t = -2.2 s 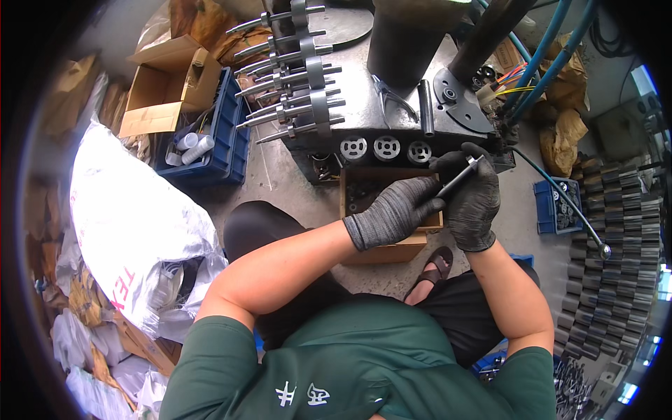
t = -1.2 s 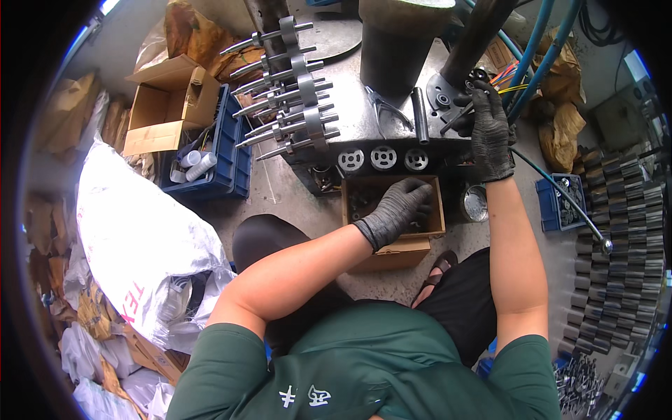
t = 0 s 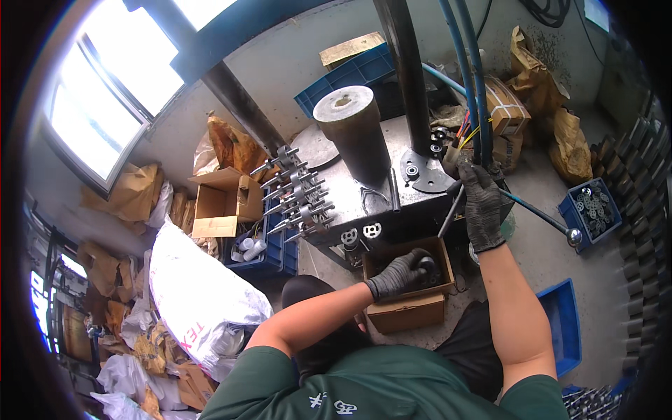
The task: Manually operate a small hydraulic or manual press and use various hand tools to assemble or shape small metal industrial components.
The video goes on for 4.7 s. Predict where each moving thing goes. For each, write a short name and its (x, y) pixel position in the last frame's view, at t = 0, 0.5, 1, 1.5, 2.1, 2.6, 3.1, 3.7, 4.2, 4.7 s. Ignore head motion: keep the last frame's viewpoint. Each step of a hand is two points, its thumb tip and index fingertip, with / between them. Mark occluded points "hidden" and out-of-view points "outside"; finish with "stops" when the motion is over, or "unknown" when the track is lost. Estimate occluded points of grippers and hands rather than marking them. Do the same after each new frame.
steel shaft (first): (452, 211) (456, 212) (453, 215) (427, 228) (423, 235) (409, 180) (424, 179) (417, 228) (414, 236) (413, 220)
slotted round metal rotor (first): (425, 265) (340, 99) stops
blue press lever with chrome ball knob: (537, 212) (537, 212) (537, 212) (537, 212) (537, 212) (537, 212) (537, 212) (537, 212) (537, 212) (520, 197)
small steel collar ring (first): hidden hidden hidden (428, 209) (423, 211) hidden hidden hidden (412, 229) (410, 212)
left hand: (425, 272)/(428, 259) (343, 106)/(337, 94) (348, 118)/(342, 99) (423, 263)/(432, 255) (414, 265)/(426, 264) (409, 239)/(414, 231) (419, 256)/(424, 250) (424, 254)/(423, 237) (422, 247)/(428, 246) (416, 225)/(423, 226)
right hand: (462, 169)/(457, 166) (481, 170)/(473, 174) (468, 173)/(465, 169) (453, 188)/(423, 193) (418, 211)/(413, 206) (424, 157)/(416, 147) (419, 166)/(418, 167) (404, 223)/(408, 226) (499, 198)/(482, 184) (556, 205)/(550, 192)

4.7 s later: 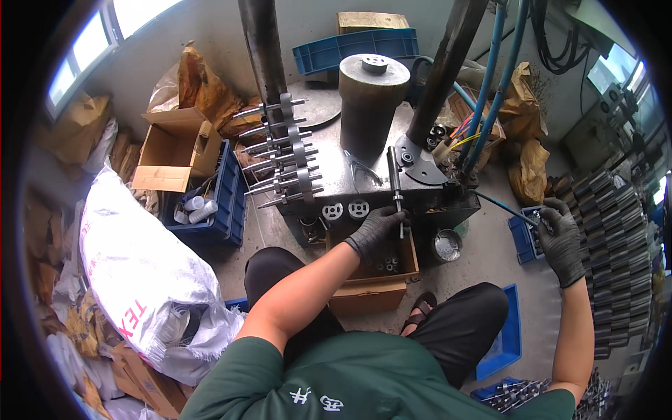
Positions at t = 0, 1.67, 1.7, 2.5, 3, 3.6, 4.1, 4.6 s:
steel shaft (first): (399, 207) (372, 37) (373, 37) (378, 36) (378, 39) (381, 43) stops
dark steel sleeve tube: (394, 168) outside outside outside outside (382, 1) (373, 17) (373, 17)
blue press lever with chrome ball knob: (508, 209) (520, 174) (519, 174) (506, 218) (498, 229) (499, 230) (502, 230) (529, 179)
small steel collar ring (first): (398, 198) (374, 21) (374, 21) hidden hidden hidden hidden hidden
left hand: (403, 212)/(407, 215) (381, 34)/(372, 20) (381, 35)/(372, 20) (385, 39)/(379, 39) (386, 43)/(377, 44) (388, 43)/(379, 42) (386, 43)/(378, 39) (393, 37)/(376, 35)
right hand: (544, 224)/(542, 213) (542, 132)/(549, 123) (543, 134)/(548, 126) (530, 251)/(524, 241) (515, 273)/(518, 276) (517, 272)/(521, 275) (518, 269)/(522, 273) (557, 131)/(557, 124)

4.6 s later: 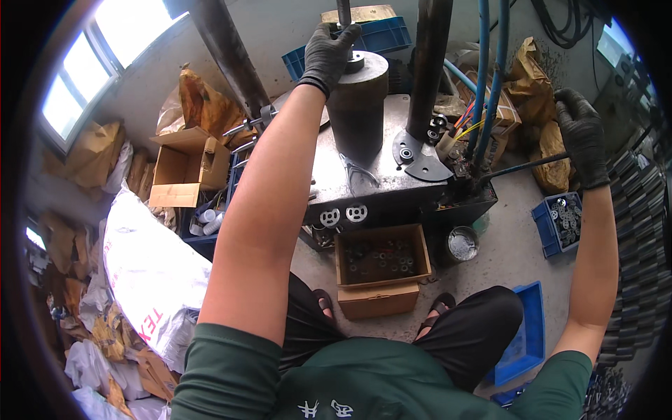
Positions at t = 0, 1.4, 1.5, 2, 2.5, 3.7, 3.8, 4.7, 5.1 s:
dark steel sleeve tube: (343, 13) (341, 14) (342, 13) (345, 14) (346, 13) (356, 21) (352, 19) (349, 3) (348, 8)
blue press lever with chrome ball knob: (537, 163) (510, 213) (512, 219) (512, 219) (514, 220) (526, 203) (512, 215) stops
left hand: (358, 29)/(344, 31) (341, 32)/(346, 37) (342, 33)/(346, 38) (344, 35)/(348, 40) (343, 34)/(348, 41) (336, 30)/(341, 25) (337, 27)/(345, 29) (353, 28)/(356, 35) (352, 28)/(353, 32)
right hand: (560, 104)/(559, 95) (539, 259)/(535, 246) (536, 267)/(532, 256) (534, 269)/(529, 260) (533, 275)/(529, 265) (559, 212)/(550, 187) (538, 268)/(526, 252) (534, 268)/(530, 259) (531, 277)/(527, 270)

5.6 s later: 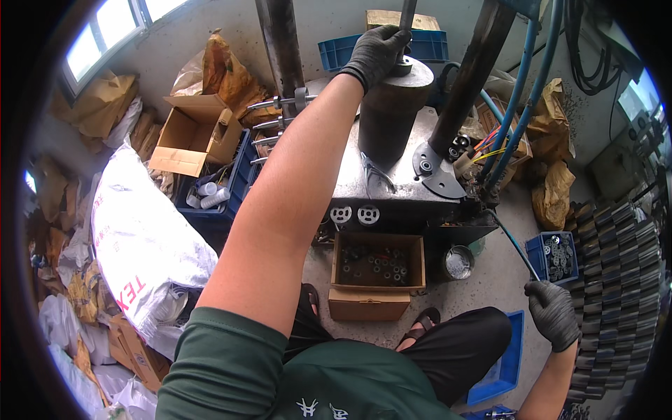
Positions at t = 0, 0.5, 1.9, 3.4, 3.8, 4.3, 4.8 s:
steel shaft (first): (401, 52) (399, 52) (412, 236) (281, 114) (281, 114) (281, 114) hidden
slotted round metal rotor (first): (400, 67) (400, 67) (413, 251) (305, 114) stops
dark steel sleeve tube: (407, 15) (406, 16) (410, 189) (411, 183) stops
blue press lever with chrome ball knob: (517, 248) (524, 238) (519, 234) (535, 240) stops
left hand: (411, 34)/(407, 38) (409, 34)/(405, 39) (414, 214)/(422, 227) (259, 129)/(273, 121) (297, 143)/(302, 128) (263, 131)/(275, 124) (260, 135)/(266, 129)
right hand: (534, 295)/(530, 289) (556, 259)/(553, 252) (533, 271)/(539, 263) (423, 270)/(422, 263) (415, 283)/(413, 275) (398, 282)/(398, 274) unknown

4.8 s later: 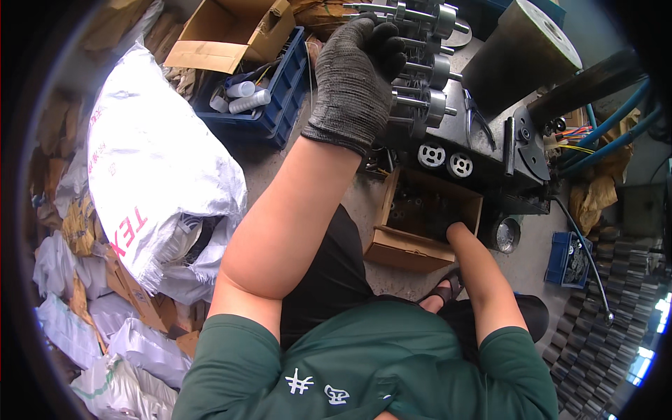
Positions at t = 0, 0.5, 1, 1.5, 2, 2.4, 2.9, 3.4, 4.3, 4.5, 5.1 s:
steel shaft (second): hidden hidden hidden hidden hidden hidden hidden hidden (475, 210) (465, 217) (459, 208)
left hand: (363, 25)/(372, 21) (452, 50)/(455, 43) (509, 126)/(516, 105) (525, 240)/(530, 229) (568, 251)/(564, 227) (289, 204)/(288, 199) (273, 255)/(264, 251) (286, 258)/(288, 260) (484, 228)/(486, 208) (476, 235)/(474, 221) (457, 229)/(457, 216)

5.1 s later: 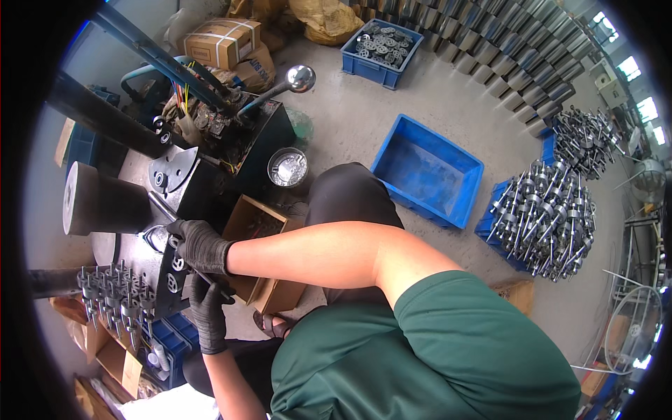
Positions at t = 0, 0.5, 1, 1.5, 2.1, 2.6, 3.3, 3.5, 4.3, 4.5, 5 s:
slotted round metal rotor (second): (177, 262) (177, 262) (177, 262) (177, 262) (180, 258) (157, 248) (116, 227) (100, 218) (72, 177) stops
steel shaft (second): (204, 275) (211, 271) (202, 258) (207, 246) (184, 244) (192, 238) (205, 227) (218, 212) (215, 202) (218, 196) (218, 214)
small steel collar ring (second): hidden hidden hidden hidden hidden hidden (202, 225) (220, 214) (205, 197) (209, 193) (204, 207)
left hand: (218, 282)/(215, 271) (224, 281)/(219, 268) (231, 275)/(220, 259) (213, 259)/(215, 250) (194, 236)/(200, 228) (249, 233)/(248, 227) (237, 234)/(231, 215) (239, 228)/(237, 215) (221, 204)/(229, 199) (227, 203)/(230, 196) (224, 220)/(208, 200)
right hand: (180, 241)/(171, 229) (180, 248)/(176, 236) (185, 261)/(185, 257) (197, 245)/(194, 239) (188, 240)/(183, 231) (223, 255)/(212, 245) (168, 229)/(169, 215) (112, 214)/(106, 186) (73, 179)/(76, 156) (76, 178)/(78, 153) (188, 110)/(179, 100)

